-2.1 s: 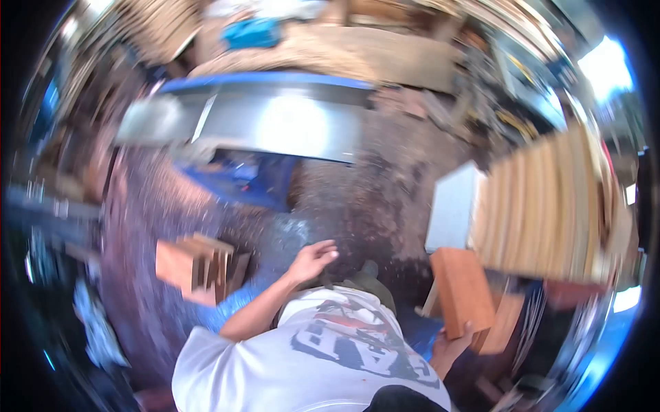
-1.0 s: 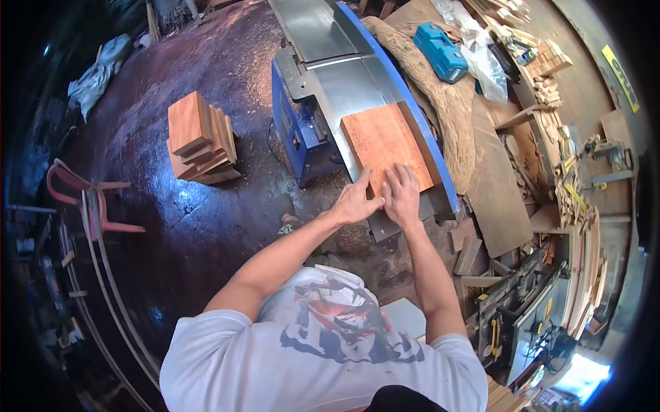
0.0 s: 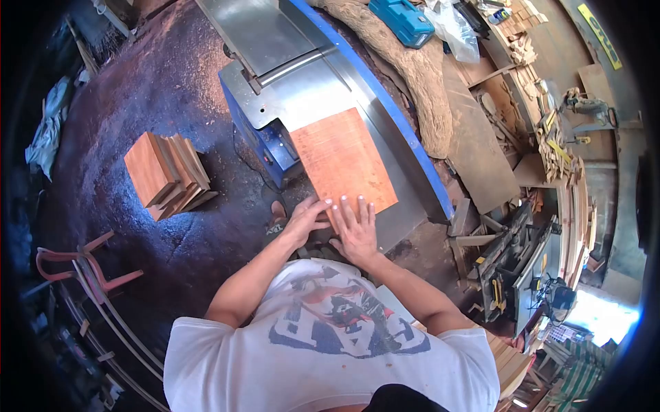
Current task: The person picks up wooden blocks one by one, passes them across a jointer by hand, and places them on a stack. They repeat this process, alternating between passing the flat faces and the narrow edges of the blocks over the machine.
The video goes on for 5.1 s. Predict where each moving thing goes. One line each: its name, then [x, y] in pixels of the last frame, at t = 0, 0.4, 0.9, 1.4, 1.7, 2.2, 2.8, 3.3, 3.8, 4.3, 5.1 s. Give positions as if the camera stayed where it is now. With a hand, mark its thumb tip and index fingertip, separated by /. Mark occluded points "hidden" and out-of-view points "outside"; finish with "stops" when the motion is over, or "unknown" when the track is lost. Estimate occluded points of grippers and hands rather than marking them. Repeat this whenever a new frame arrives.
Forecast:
orange wooden block: [343, 165] [364, 174] [367, 168] [346, 138] [331, 114] [318, 93] [311, 81] [301, 64] [290, 49] [279, 36] [267, 24]
left hand: [328, 200]/[329, 195] [369, 229]/[352, 198] [370, 214]/[342, 184] [367, 130]/[354, 113] [356, 106]/[329, 82] [344, 88]/[314, 65] [337, 76]/[307, 54] [325, 57]/[296, 38] [311, 39]/[283, 23] [301, 25]/[274, 13] [288, 12]/[264, 2]
right hand: [332, 241]/[333, 206] [388, 214]/[402, 197] [386, 215]/[394, 198] [351, 166]/[352, 141] [335, 143]/[332, 116] [325, 123]/[321, 102] [317, 108]/[313, 90] [305, 87]/[302, 76] [284, 68]/[285, 53] [271, 57]/[277, 48] [258, 43]/[262, 31]

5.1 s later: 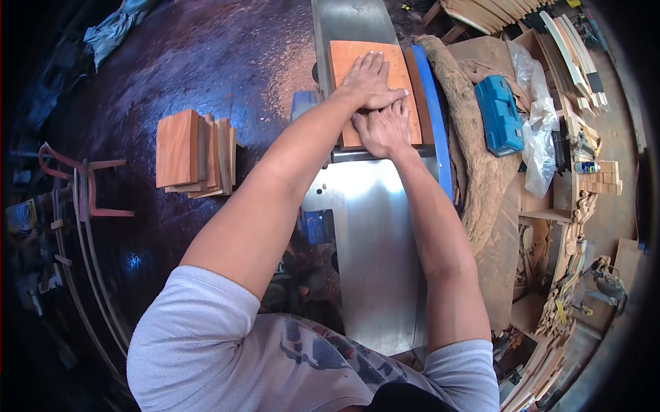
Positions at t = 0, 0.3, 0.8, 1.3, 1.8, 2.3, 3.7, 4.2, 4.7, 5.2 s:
orange wooden block: [375, 94] [371, 76] [316, 53] [215, 238] [390, 318] [389, 280] [386, 205] [386, 181] [384, 152] [381, 128]
left hand: [404, 93]/[384, 59] [396, 59]/[375, 35] [290, 37]/[279, 45] [219, 251]/[251, 254] [375, 313]/[360, 286] [415, 289]/[410, 254] [417, 216]/[401, 167] [418, 191]/[398, 144] [415, 157]/[394, 112] unknown
right hand: [353, 117]/[365, 99] [351, 94]/[367, 73] [277, 77]/[291, 54] [358, 355]/[368, 328] [392, 359]/[418, 351] [375, 304]/[394, 283] [371, 240]/[386, 212] [370, 217]/[385, 190] [367, 185]/[383, 162] [364, 154]/[382, 139]

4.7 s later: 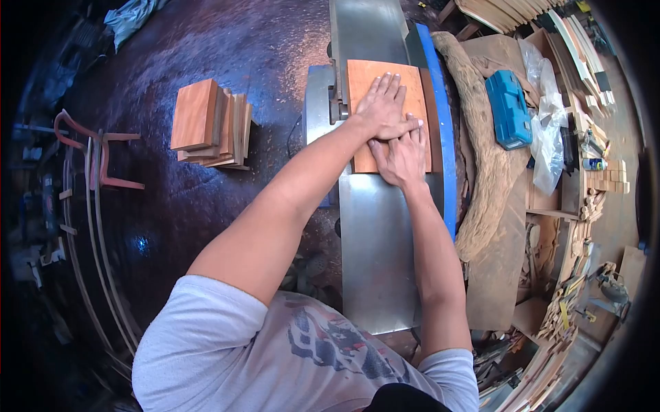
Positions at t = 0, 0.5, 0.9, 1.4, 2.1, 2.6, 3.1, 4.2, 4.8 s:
orange wooden block: [389, 115] [387, 94] [385, 80] [382, 63] [339, 23] [173, 86] [244, 233] [431, 263] [432, 169]
right hand: [372, 143]/[388, 125] [370, 115]/[388, 106] [367, 98]/[387, 87] [365, 78]/[383, 66] [318, 28]/[333, 21] [380, 251]/[368, 237] [367, 354]/[363, 327] [431, 308]/[462, 289] [447, 214]/[465, 173]

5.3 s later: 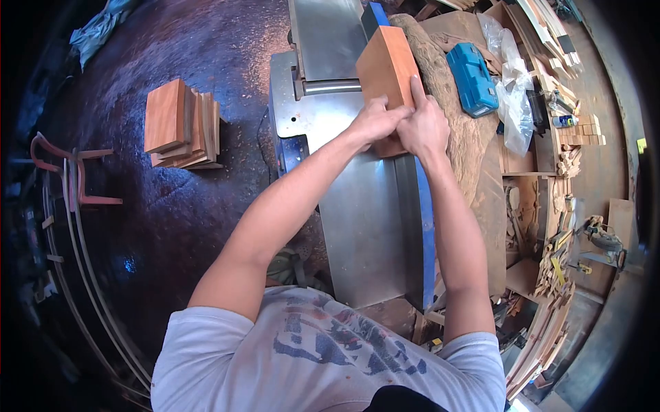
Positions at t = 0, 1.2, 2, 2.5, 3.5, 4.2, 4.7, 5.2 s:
orange wooden block: [390, 88] [367, 23] [405, 212] [407, 172] [394, 105] [383, 67] [379, 50] [369, 32]
left hand: [407, 109]/[399, 110] [378, 25]/[378, 37] [424, 258]/[393, 207] [430, 215]/[393, 172] [413, 127]/[380, 99] [400, 76]/[374, 64] [394, 54]/[366, 44] [388, 32]/[374, 30]
right hand: [405, 114]/[416, 79] [380, 29]/[385, 7] [420, 257]/[439, 229] [420, 216]/[432, 182] [407, 138]/[416, 99] [395, 85]/[403, 53] [389, 62]/[395, 36] [382, 42]/[386, 18]

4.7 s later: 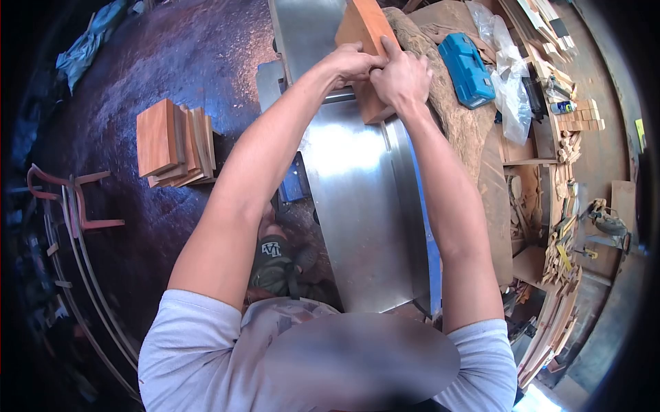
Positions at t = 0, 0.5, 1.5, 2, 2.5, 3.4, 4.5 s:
orange wooden block: [369, 57] [357, 37] [309, 33] [270, 327] [188, 321] [146, 157] hidden
left hand: [386, 60]/[355, 50] [378, 36]/[363, 33] [212, 135]/[225, 122] [236, 364]/[263, 334] [193, 307]/[198, 294] [152, 167]/[146, 167] [224, 290]/[227, 271]
right hand: [382, 70]/[385, 40] [372, 47]/[375, 21] [342, 32]/[362, 5] [353, 289]/[326, 272] [229, 319]/[232, 285] [231, 275]/[245, 272] outside

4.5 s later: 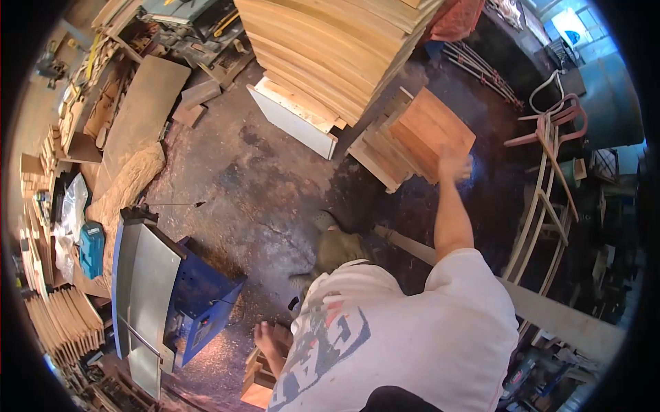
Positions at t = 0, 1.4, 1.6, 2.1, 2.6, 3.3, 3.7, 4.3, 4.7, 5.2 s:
reddish wooden block: [433, 132] [302, 199] [226, 261] [138, 298] [136, 306] [138, 329] [138, 335] [138, 344] [138, 349] [138, 354]
left hand: [265, 323]/[259, 322] [260, 325]/[257, 324] [220, 331]/[215, 327] [154, 292]/[158, 302] [139, 303]/[139, 313] [126, 321]/[137, 333] unknown
right hand: [437, 147]/[461, 155] [310, 209]/[316, 205] [255, 253]/[255, 245] [152, 281]/[143, 270] [145, 295]/[141, 302] [146, 321]/[140, 330] [146, 327]/[140, 336] [145, 342]/[141, 348] [144, 348]/[142, 355] [144, 354]/[141, 360]

